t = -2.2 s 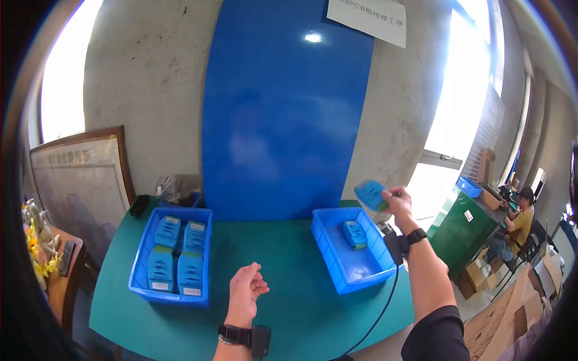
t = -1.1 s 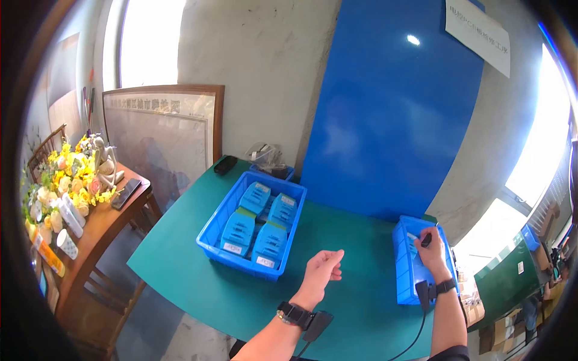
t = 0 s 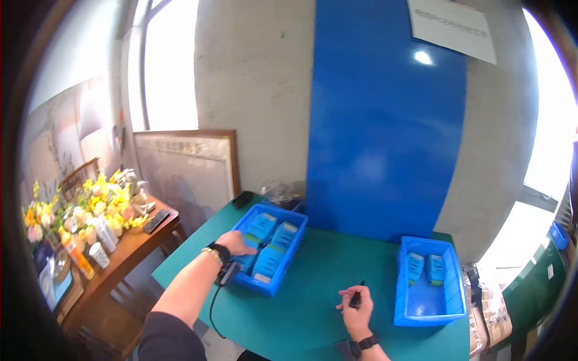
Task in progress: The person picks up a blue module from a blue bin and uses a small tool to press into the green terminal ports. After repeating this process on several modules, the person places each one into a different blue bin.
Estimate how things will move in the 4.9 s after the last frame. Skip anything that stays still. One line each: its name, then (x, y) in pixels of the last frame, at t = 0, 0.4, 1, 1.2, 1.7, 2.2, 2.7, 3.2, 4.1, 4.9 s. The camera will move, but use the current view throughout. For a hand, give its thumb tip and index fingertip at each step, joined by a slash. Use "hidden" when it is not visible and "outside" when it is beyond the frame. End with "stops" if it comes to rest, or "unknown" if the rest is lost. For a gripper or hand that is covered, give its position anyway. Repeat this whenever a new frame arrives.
blue module with green terminals: (247, 253) (249, 229) (328, 279) (325, 278) (322, 279) (322, 279) (322, 279) (323, 280) (339, 286) (328, 278)
small black hand tool: (357, 297) (353, 296) (373, 294) (359, 309) (342, 313) (339, 315) (333, 317) (351, 314) (365, 293) (362, 294)
left hand: (256, 254)/(239, 245) (260, 227)/(243, 219) (321, 268)/(329, 268) (319, 268)/(325, 269) (318, 269)/(322, 271) (317, 270)/(323, 271) (318, 269)/(323, 270) (319, 270)/(324, 270) (336, 293)/(339, 276) (317, 270)/(324, 264)
right hand: (346, 294)/(351, 290) (343, 293)/(347, 291) (369, 289)/(370, 281) (351, 302)/(350, 296) (334, 308)/(341, 304) (330, 311)/(336, 307) (324, 314)/(330, 309) (343, 307)/(348, 305) (345, 292)/(358, 286) (344, 299)/(362, 282)

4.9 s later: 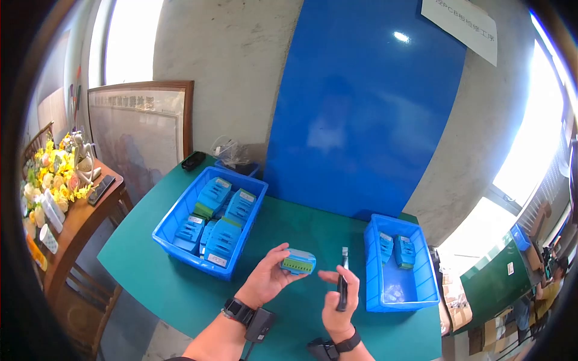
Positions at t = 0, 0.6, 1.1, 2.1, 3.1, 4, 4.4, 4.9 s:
blue module with green terminals: (297, 262) (295, 257) (301, 253) (294, 245) (313, 277) (312, 277) (297, 256) (392, 261)
small black hand tool: (342, 283) (333, 302) (329, 301) (328, 297) (328, 298) (343, 294) (343, 284) (433, 279)
left hand: (284, 252)/(290, 244) (286, 258)/(280, 238) (298, 261)/(300, 248) (298, 270)/(283, 234) (315, 291)/(314, 259) (316, 291)/(314, 259) (300, 263)/(297, 247) (300, 263)/(301, 264)
right hand: (322, 291)/(340, 269) (327, 294)/(326, 290) (323, 293)/(329, 288) (320, 289)/(323, 280) (317, 293)/(326, 286) (334, 290)/(340, 284) (322, 281)/(335, 274) (413, 273)/(426, 268)

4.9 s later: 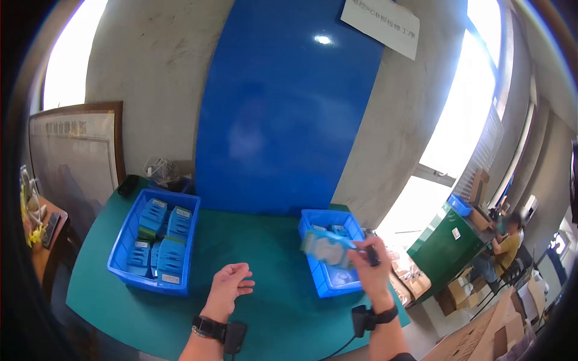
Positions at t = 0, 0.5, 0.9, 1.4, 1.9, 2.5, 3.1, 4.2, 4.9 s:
blue module with green terminals: (329, 248) (346, 268) (346, 269) (354, 267) stops
blue module with green terminals: (172, 260) (172, 260) (172, 260) (172, 260) (173, 258) (243, 271) (241, 265) (238, 266) (242, 269)
small black hand tool: (370, 255) (363, 263) (362, 267) (271, 285) (273, 285) (286, 285) (270, 304) (278, 299) (295, 283)
left hand: (245, 266)/(246, 266) (244, 269)/(244, 268) (248, 270)/(248, 270) (236, 259)/(235, 254) (184, 259)/(165, 253) (227, 247)/(249, 254) (228, 254)/(236, 254) (226, 255)/(232, 256) (234, 258)/(240, 256)
right hand: (350, 254)/(361, 247) (366, 267)/(363, 257) (355, 267)/(361, 265) (257, 283)/(263, 284) (260, 283)/(268, 283) (275, 282)/(279, 269) (259, 304)/(262, 294) (266, 296)/(270, 287) (286, 277)/(284, 276)

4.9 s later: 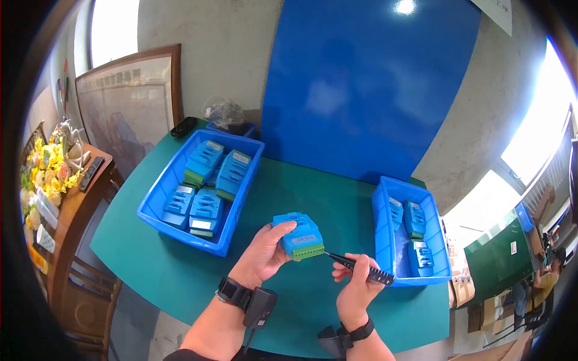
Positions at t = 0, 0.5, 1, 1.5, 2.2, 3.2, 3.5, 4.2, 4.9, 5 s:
blue module with green terminals: (299, 236) (298, 236) (292, 230) (297, 234) (293, 231) (311, 236) (326, 248) (311, 229) (304, 223) (303, 223)
small black hand tool: (359, 268) (347, 286) (343, 286) (347, 278) (348, 287) (367, 259) (366, 260) (355, 274) (342, 284) (338, 283)
left hand: (292, 222)/(300, 221) (292, 221)/(299, 221) (281, 217)/(291, 218) (290, 221)/(298, 220) (285, 219)/(294, 220) (307, 240)/(306, 224) (321, 258)/(323, 234) (295, 223)/(305, 213) (293, 229)/(288, 205) (292, 229)/(288, 203)
right hand: (351, 258)/(347, 257) (337, 275)/(342, 269) (332, 278)/(338, 271) (340, 268)/(339, 265) (344, 278)/(340, 276) (360, 249)/(361, 240) (340, 255)/(355, 241) (332, 271)/(350, 255) (330, 278)/(338, 269) (326, 279)/(333, 270)

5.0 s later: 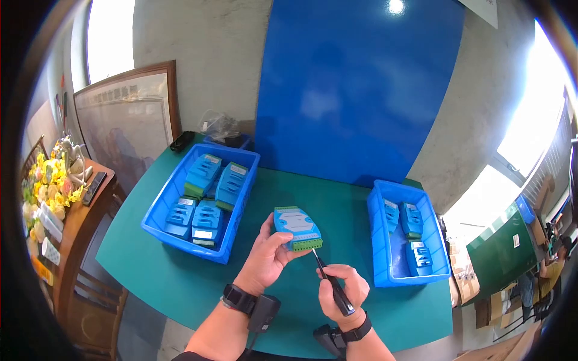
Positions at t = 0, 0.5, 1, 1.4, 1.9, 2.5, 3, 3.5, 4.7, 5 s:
blue module with green terminals: (297, 228) (297, 225) (297, 225) (297, 226) (322, 254) (329, 258) (309, 239) (397, 236) (397, 255) (397, 255)
small black hand tool: (333, 284) (323, 291) (332, 288) (349, 279) (349, 273) (346, 279) (343, 268) (429, 257) (403, 236) (352, 259)
left hand: (288, 235)/(284, 211) (292, 244)/(276, 206) (295, 252)/(273, 201) (296, 255)/(275, 197) (307, 279)/(313, 221) (310, 280)/(323, 227) (303, 254)/(290, 220) (298, 236)/(305, 238) (289, 233)/(293, 233) (292, 224)/(299, 223)
right hand: (322, 281)/(328, 272) (314, 287)/(318, 278) (322, 280)/(325, 275) (344, 268)/(344, 266) (338, 268)/(350, 259) (336, 272)/(345, 263) (320, 269)/(332, 257) (410, 244)/(428, 232) (394, 239)/(397, 228) (335, 252)/(336, 247)

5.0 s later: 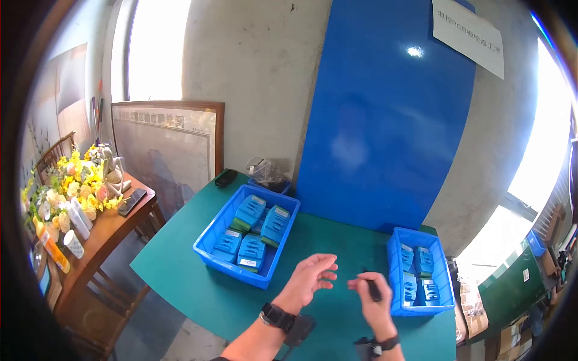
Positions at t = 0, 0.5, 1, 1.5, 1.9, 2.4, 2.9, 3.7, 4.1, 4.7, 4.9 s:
blue module with green terminals: (275, 225) (275, 225) (279, 216) (330, 269) (323, 269) stops
small black hand tool: (372, 287) (350, 296) (346, 298) (369, 295) (345, 310) (347, 311) (341, 312) (342, 311) (357, 308) (349, 311) (342, 313)
left hand: (330, 258)/(334, 259) (278, 216)/(262, 208) (284, 210)/(280, 213) (328, 263)/(334, 263) (323, 264)/(327, 265) (325, 267)/(328, 267) stops
right hand: (360, 281)/(360, 278) (341, 290)/(341, 288) (336, 295)/(338, 291) (361, 289)/(362, 280) (333, 307)/(338, 295) (336, 305)/(345, 298) (330, 308)/(337, 302) (334, 306)/(338, 301) (350, 303)/(354, 299) (336, 307)/(343, 301) (329, 309)/(335, 303)

